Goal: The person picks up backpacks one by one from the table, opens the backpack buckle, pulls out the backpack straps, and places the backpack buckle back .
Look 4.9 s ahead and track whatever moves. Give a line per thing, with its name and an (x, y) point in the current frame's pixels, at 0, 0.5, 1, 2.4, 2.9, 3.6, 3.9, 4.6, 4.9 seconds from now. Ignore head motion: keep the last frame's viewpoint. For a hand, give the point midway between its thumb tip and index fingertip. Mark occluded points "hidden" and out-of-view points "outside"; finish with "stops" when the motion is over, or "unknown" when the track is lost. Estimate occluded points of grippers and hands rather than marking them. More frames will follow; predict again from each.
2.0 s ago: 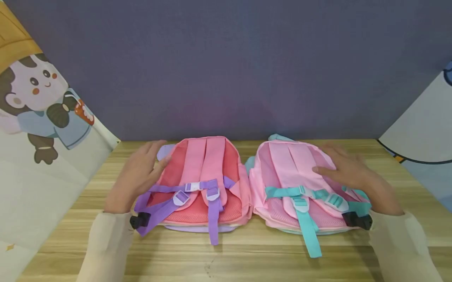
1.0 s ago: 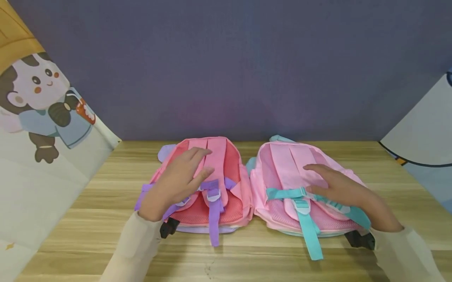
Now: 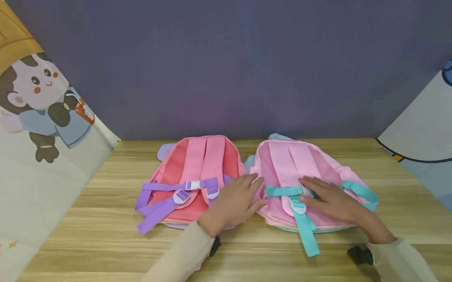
light pink backpack with teal straps: (302, 186) (300, 186) (282, 187) (249, 187) stops
coral pink backpack with purple straps: (201, 183) (201, 183) (185, 183) (150, 182) stops
left hand: (267, 191) (275, 200) (255, 201) (210, 206) (216, 195) (235, 191) (242, 192) (246, 193) (247, 192)
right hand: (304, 190) (301, 190) (284, 191) unknown

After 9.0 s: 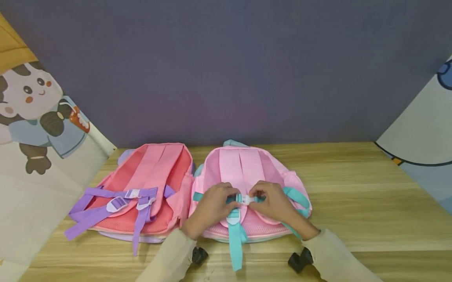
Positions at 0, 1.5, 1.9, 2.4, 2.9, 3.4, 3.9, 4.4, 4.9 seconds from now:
right hand: (252, 203) (254, 202) (252, 201) (241, 198) (243, 200) (244, 197) stops

